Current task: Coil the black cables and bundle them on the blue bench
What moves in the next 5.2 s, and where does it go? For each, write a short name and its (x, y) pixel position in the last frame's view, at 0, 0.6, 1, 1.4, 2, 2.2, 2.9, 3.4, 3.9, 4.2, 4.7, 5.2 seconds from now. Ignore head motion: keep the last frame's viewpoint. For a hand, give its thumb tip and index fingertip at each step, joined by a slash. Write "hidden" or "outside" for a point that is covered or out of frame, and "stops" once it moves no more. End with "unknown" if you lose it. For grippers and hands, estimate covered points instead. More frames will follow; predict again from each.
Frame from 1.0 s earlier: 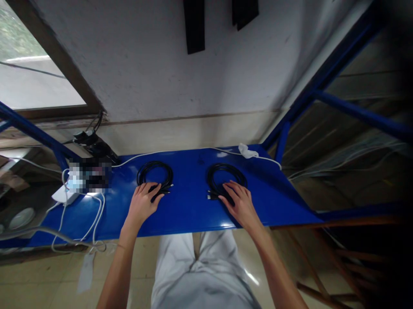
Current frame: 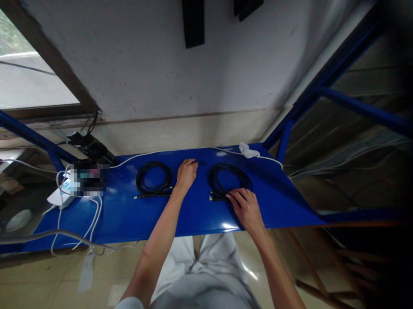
thin black coiled cable: (231, 181) (231, 181) (235, 181) (245, 170) (208, 188) (206, 186) (204, 184) (205, 184) (215, 183) (216, 187) (217, 185) (207, 182)
small black twist tie: hidden hidden (199, 163) (198, 161) (186, 208) (188, 207) (190, 209) (193, 211) (196, 210) (195, 214) (194, 214) (191, 205)
left hand: (197, 165)/(199, 163) (201, 168)/(204, 164) (199, 165)/(201, 164) (197, 161)/(199, 161) (187, 212)/(188, 210) (187, 211)/(189, 211) (190, 212)/(191, 213) (192, 213)/(194, 212) (195, 214)/(197, 212) (194, 214)/(196, 213) (194, 215)/(196, 215) (190, 210)/(192, 205)
right hand: (228, 196)/(227, 193) (228, 197)/(226, 193) (237, 192)/(234, 189) (252, 191)/(251, 185) (221, 210)/(218, 206) (216, 207)/(212, 202) (222, 205)/(214, 187) (221, 205)/(213, 189) (226, 202)/(212, 193) (220, 199)/(211, 191) (219, 198)/(215, 197) (215, 204)/(203, 197)

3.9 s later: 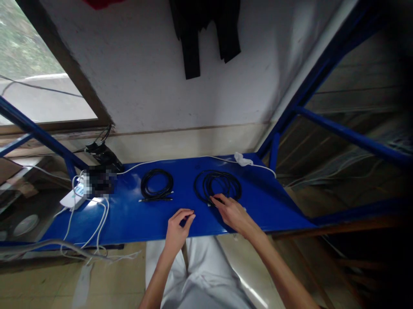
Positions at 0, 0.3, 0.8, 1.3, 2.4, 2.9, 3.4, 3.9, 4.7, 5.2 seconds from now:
thin black coiled cable: (212, 188) (213, 191) (213, 189) (204, 185) (189, 198) (186, 205) (188, 205) (187, 199) stops
small black twist tie: (194, 212) (193, 215) (193, 215) (190, 207) hidden hidden hidden hidden (197, 214) (196, 222)
left hand: (193, 215)/(195, 214) (193, 215)/(195, 215) (193, 216)/(195, 216) (189, 211)/(191, 207) (176, 216)/(178, 210) (167, 212)/(169, 209) unknown
right hand: (222, 206)/(209, 197) (216, 202)/(209, 196) (215, 202)/(212, 202) (211, 206)/(201, 200) (189, 209)/(183, 206) (181, 225)/(181, 220) (179, 234)/(187, 224) (181, 225)/(184, 215) (200, 215)/(196, 207) (198, 222)/(200, 225)

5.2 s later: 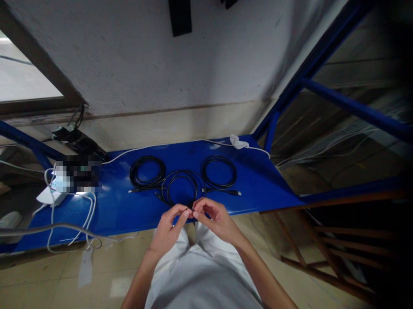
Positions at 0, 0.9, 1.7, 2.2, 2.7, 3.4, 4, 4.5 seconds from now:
thin black coiled cable: (179, 189) (179, 190) (180, 189) (182, 188) (182, 182) (185, 183) stops
small black twist tie: (192, 210) (190, 213) (194, 208) (201, 196) (203, 198) (192, 200) stops
left hand: (188, 213)/(192, 213) (184, 218)/(185, 204) (178, 209)/(181, 205) (182, 206)/(185, 204) (186, 198)/(191, 190) (190, 200)/(195, 192) (192, 200)/(193, 198) (191, 200)/(192, 199)
right hand: (194, 212)/(195, 213) (191, 213)/(191, 216) (199, 214)/(191, 215) (206, 200)/(199, 200) (206, 201)/(203, 200) (195, 201)/(194, 201) (196, 201)/(201, 194) (196, 200)/(201, 195)

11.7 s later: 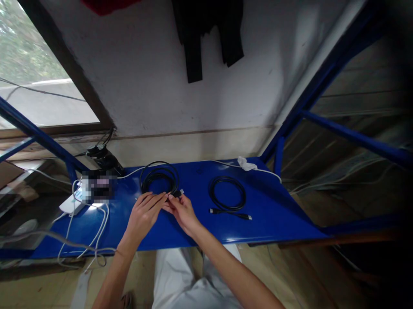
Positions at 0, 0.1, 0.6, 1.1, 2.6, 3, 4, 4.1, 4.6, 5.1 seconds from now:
thin black coiled cable: (159, 179) (158, 187) stops
black coiled HDMI cable: (228, 195) (228, 195) (228, 195) (231, 197) (206, 202) stops
left hand: (161, 206)/(171, 199) (155, 203)/(164, 197) (156, 204)/(161, 199) (202, 175)/(208, 168) (202, 180)/(202, 178) (203, 181)/(203, 179) (201, 181)/(202, 179) (200, 180)/(201, 179) (197, 177)/(196, 176) (203, 180)/(201, 182)
right hand: (171, 197)/(171, 197) (163, 194)/(165, 195) (209, 208)/(210, 195) (227, 213)/(227, 208) (205, 182)/(202, 178) (204, 184)/(203, 180) (206, 180)/(204, 176) (207, 179)/(206, 176) (209, 175)/(209, 176) (204, 184)/(203, 183)

